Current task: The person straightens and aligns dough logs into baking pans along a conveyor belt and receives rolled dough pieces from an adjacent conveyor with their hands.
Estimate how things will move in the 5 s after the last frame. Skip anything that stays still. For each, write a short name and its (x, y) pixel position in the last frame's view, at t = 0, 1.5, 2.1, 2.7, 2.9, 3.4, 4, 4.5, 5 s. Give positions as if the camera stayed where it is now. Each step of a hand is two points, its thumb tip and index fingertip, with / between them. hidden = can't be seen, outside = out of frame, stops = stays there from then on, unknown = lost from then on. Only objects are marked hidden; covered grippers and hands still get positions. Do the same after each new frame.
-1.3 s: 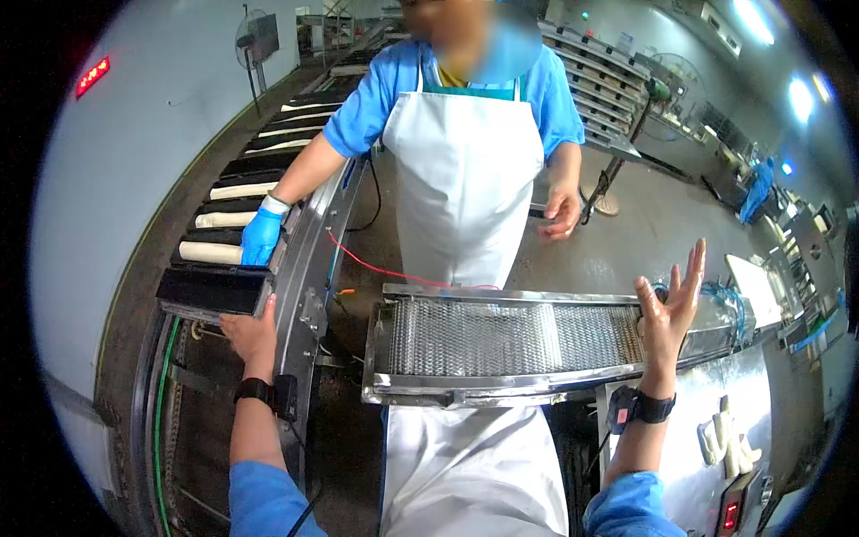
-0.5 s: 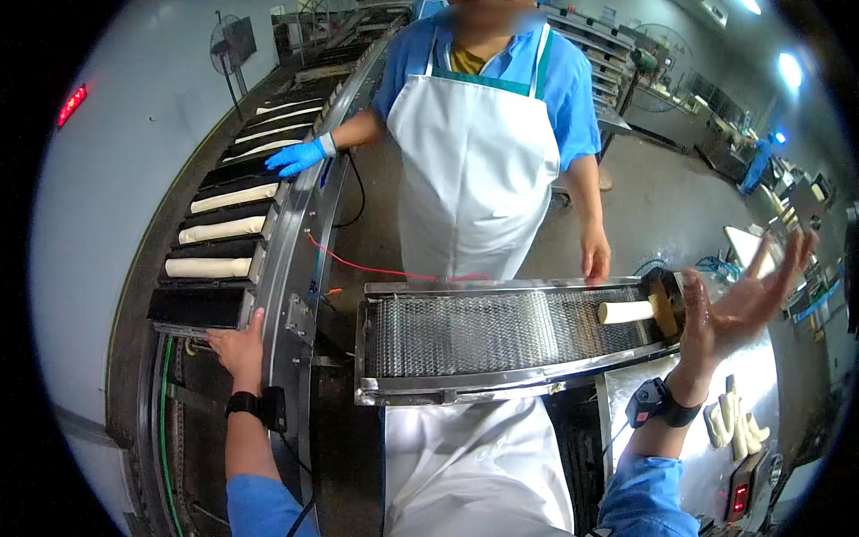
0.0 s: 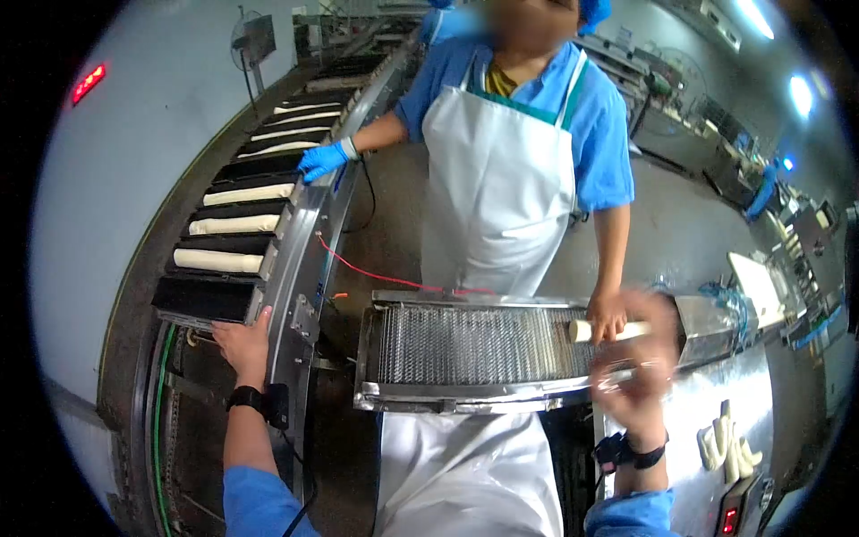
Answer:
black multi-slot baking pan: (231, 228) (199, 323) (183, 382) (169, 397) (174, 380) (181, 365) (166, 409) stops
rolled dough log: hidden (644, 333) (632, 336) (214, 501) (174, 470) (158, 448) hidden hidden hidden
left hand: (268, 310)/(212, 320) (310, 476)/(291, 456) (212, 479)/(184, 462) (162, 469)/(163, 464) (157, 477)/(169, 464) (171, 400)/(151, 400) (320, 256)/(330, 234) (324, 250)/(324, 229) (329, 248)/(326, 228)
right hand: (596, 371)/(608, 360) (618, 347)/(619, 322) (624, 341)/(625, 333) outside/(280, 478) (378, 468)/(273, 416) (501, 292)/(485, 271) (577, 335)/(609, 309) (580, 301)/(616, 300) (581, 302)/(616, 300)

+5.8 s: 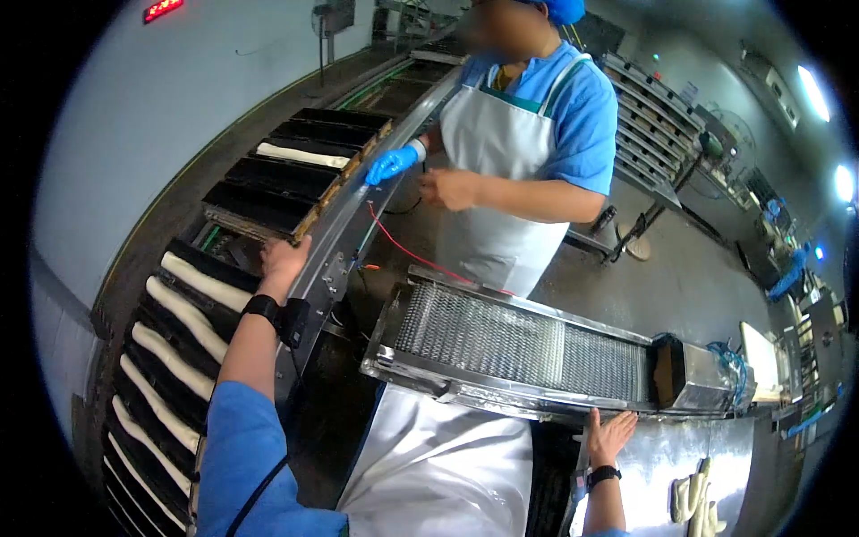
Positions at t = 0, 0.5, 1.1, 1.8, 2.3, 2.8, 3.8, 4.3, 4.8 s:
black multi-slot baking pan with stained rim: (295, 168) (312, 168) (334, 170) (325, 167) (301, 176) (307, 173) (317, 168) (319, 175) (291, 165)
rolled dough log: hidden hidden hidden hidden hidden (632, 346) (632, 346) (632, 346) (611, 361)
left hand: (308, 241)/(272, 237) (282, 247)/(239, 258) (281, 247)/(250, 259) (287, 251)/(247, 260) (293, 249)/(242, 255) unknown
right hand: (595, 411)/(631, 413) (608, 402)/(634, 414) (609, 400)/(632, 392) (611, 401)/(632, 390) (616, 401)/(636, 388) (614, 400)/(634, 388) (514, 291)/(542, 248) (505, 344)/(513, 328) (574, 368)/(580, 356)

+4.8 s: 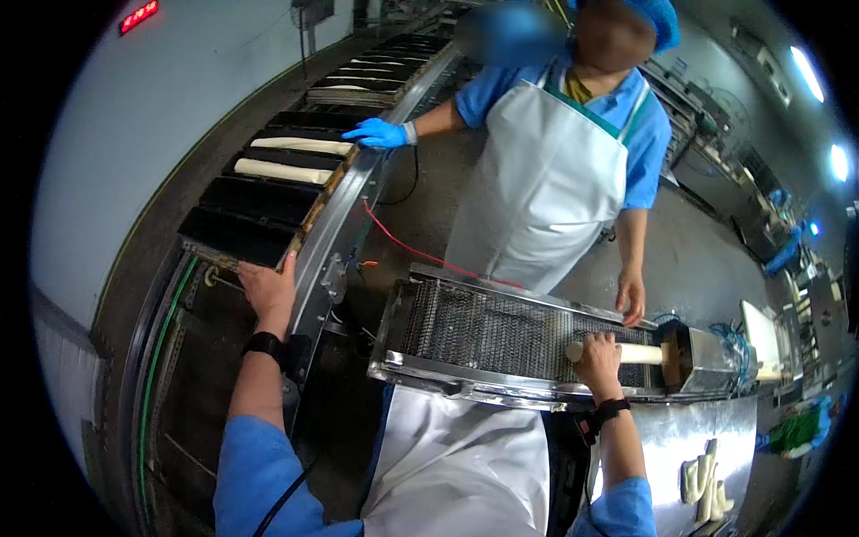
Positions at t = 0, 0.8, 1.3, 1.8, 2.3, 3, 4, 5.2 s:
black multi-slot baking pan with stained rim: (278, 179) (278, 179) (286, 203) (286, 227) (286, 223) (259, 230) (213, 344) (170, 364)
rolled dough log: (620, 353) (225, 256) (225, 256) (225, 256) (225, 256) (207, 297) (184, 418) (132, 439)
rolled dough log: hidden hidden hidden hidden hidden hidden (645, 358) (152, 391)
left hand: (290, 254)/(238, 261) (291, 251)/(239, 260) (294, 269)/(240, 281) (298, 284)/(238, 299) (298, 280)/(242, 289) (214, 264)/(193, 286) (199, 393)/(205, 388) (148, 387)/(135, 389)
right hand: (582, 357)/(588, 345) (467, 263)/(453, 220) (592, 402)/(582, 384) (607, 417)/(597, 403) (600, 419)/(591, 407) (589, 417)/(582, 407) (639, 367)/(640, 356) (407, 406)/(376, 366)

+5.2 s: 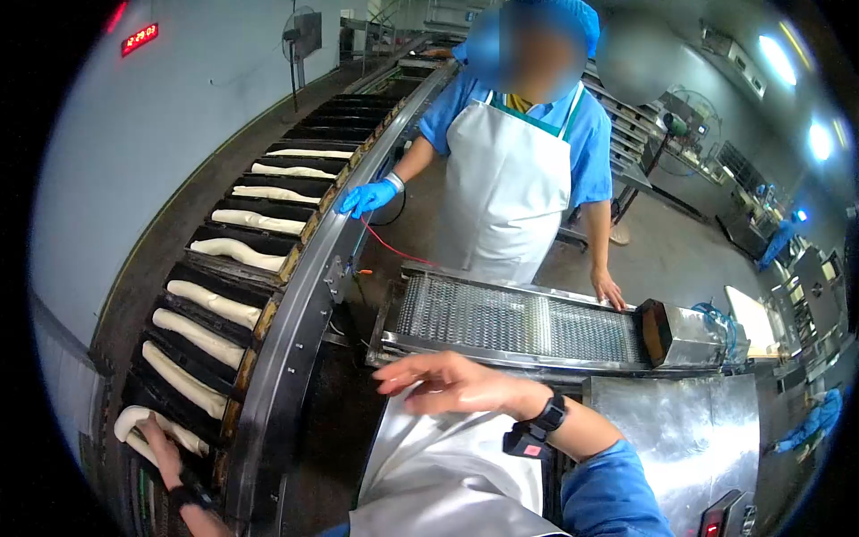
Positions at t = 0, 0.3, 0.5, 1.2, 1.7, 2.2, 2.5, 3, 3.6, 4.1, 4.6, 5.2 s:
black multi-slot baking pan with yellowed rim: (342, 118) (342, 118) (342, 118) (342, 118) (342, 118) (342, 118) (342, 118) (315, 164) (310, 167) (306, 162) (304, 156) (297, 161)
rolled dough log: (156, 423) (156, 436) (157, 451) hidden hidden hidden hidden hidden hidden hidden hidden hidden
rolled dough log: hidden hidden hidden hidden hidden hidden hidden (633, 319) (633, 319) (607, 315) (603, 316) (545, 272)
left hand: (151, 419)/(138, 422) (154, 430)/(139, 424) (151, 438)/(139, 431) (379, 405)/(389, 380) (455, 371)/(472, 343) (304, 237)/(319, 243) (290, 233)/(292, 232) (285, 248)/(272, 246) (311, 231)/(276, 208) (306, 233)/(262, 241) (302, 234)/(257, 237) (299, 233)/(256, 240)
right hand: (413, 408)/(379, 374) (482, 390)/(464, 369) (493, 334)/(486, 314) (571, 386)/(571, 378) (483, 353)/(481, 328) (585, 286)/(565, 280) (550, 310)/(539, 311) (524, 336)/(516, 334) (528, 347)/(521, 346) (560, 321)/(570, 293) (575, 324)/(579, 301) (521, 237)/(527, 228)

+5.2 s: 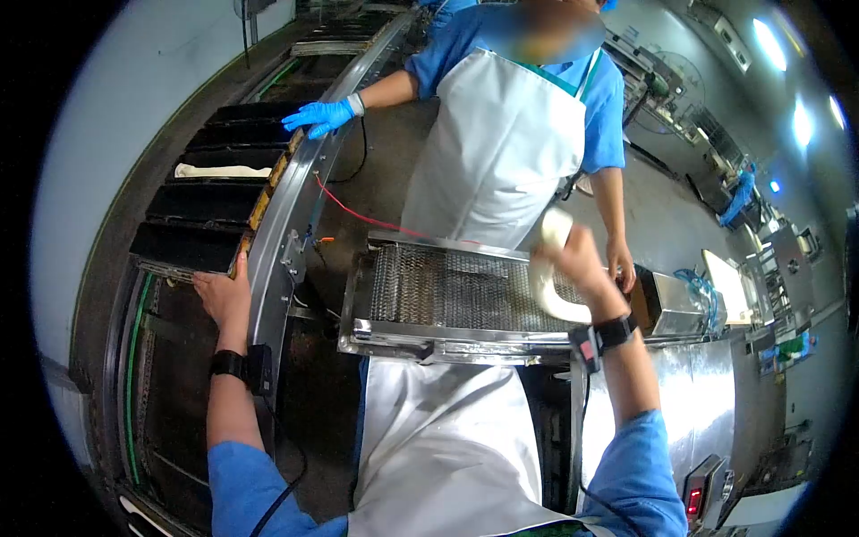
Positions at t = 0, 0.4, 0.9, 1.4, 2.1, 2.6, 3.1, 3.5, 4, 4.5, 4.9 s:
black multi-slot baking pan with yellowed rim: (219, 181) (224, 180) (276, 186) (293, 155) (288, 125) (277, 119) (275, 135) (239, 153) (199, 163) (193, 169) (222, 160)
rolled dough log: (545, 271) (242, 149) (200, 204) stops
rolled dough log: hidden hidden hidden hidden hidden hidden (617, 313) (610, 313) (570, 231) (171, 252) (171, 252)
left hand: (242, 253)/(193, 271) (239, 254)/(189, 270) (243, 254)/(203, 272) (244, 256)/(196, 268) (263, 255)/(199, 255) (262, 256)/(195, 261) (262, 260)/(196, 263) (260, 258)/(194, 264) (252, 255)/(187, 262) (249, 251)/(187, 264) (211, 246)/(187, 265)
right hand: (534, 249)/(537, 234) (446, 122)/(429, 64) (595, 352)/(619, 340) (602, 333)/(623, 320) (609, 328)/(622, 314) (619, 331)/(629, 307) (616, 322)/(621, 300) (608, 320)/(604, 310) (627, 189)/(613, 179) (520, 287)/(478, 214) (588, 381)/(611, 366)

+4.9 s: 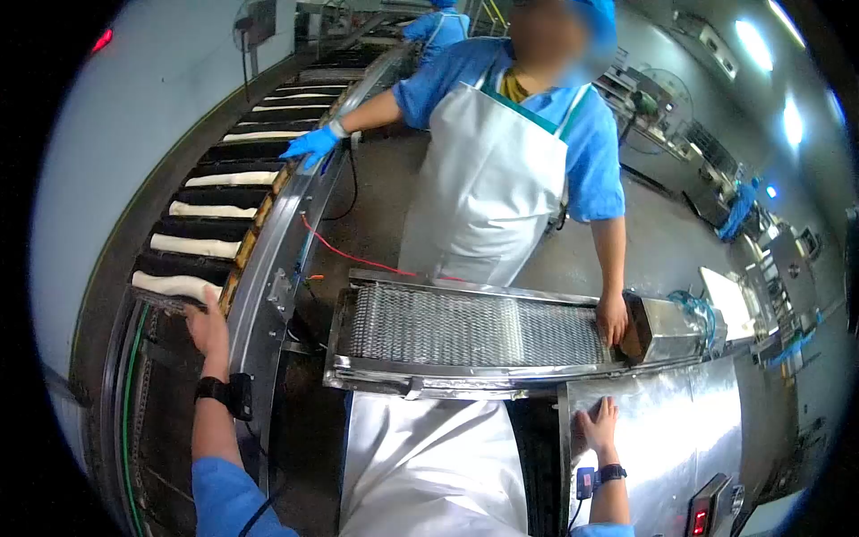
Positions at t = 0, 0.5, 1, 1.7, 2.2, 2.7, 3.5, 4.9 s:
black multi-slot baking pan with yellowed rim: (212, 215) (204, 233) (187, 288) (187, 288) (187, 288) (187, 288) (187, 288) hidden
rolled dough log: hidden hidden hidden hidden hidden (627, 343) (607, 334) (624, 434)
left hand: (209, 289)/(188, 304) (204, 309)/(165, 320) (299, 351)/(296, 315) (306, 323)/(289, 299) (302, 321)/(285, 296) (293, 323)/(278, 300) (272, 321)/(261, 299) (272, 334)/(260, 314)
right hand: (581, 413)/(605, 396) (584, 396)/(609, 382) (585, 382)/(611, 374) (582, 379)/(609, 374) (581, 377)/(611, 366) (581, 368)/(610, 356) (596, 358)/(605, 329) (657, 492)/(654, 487)

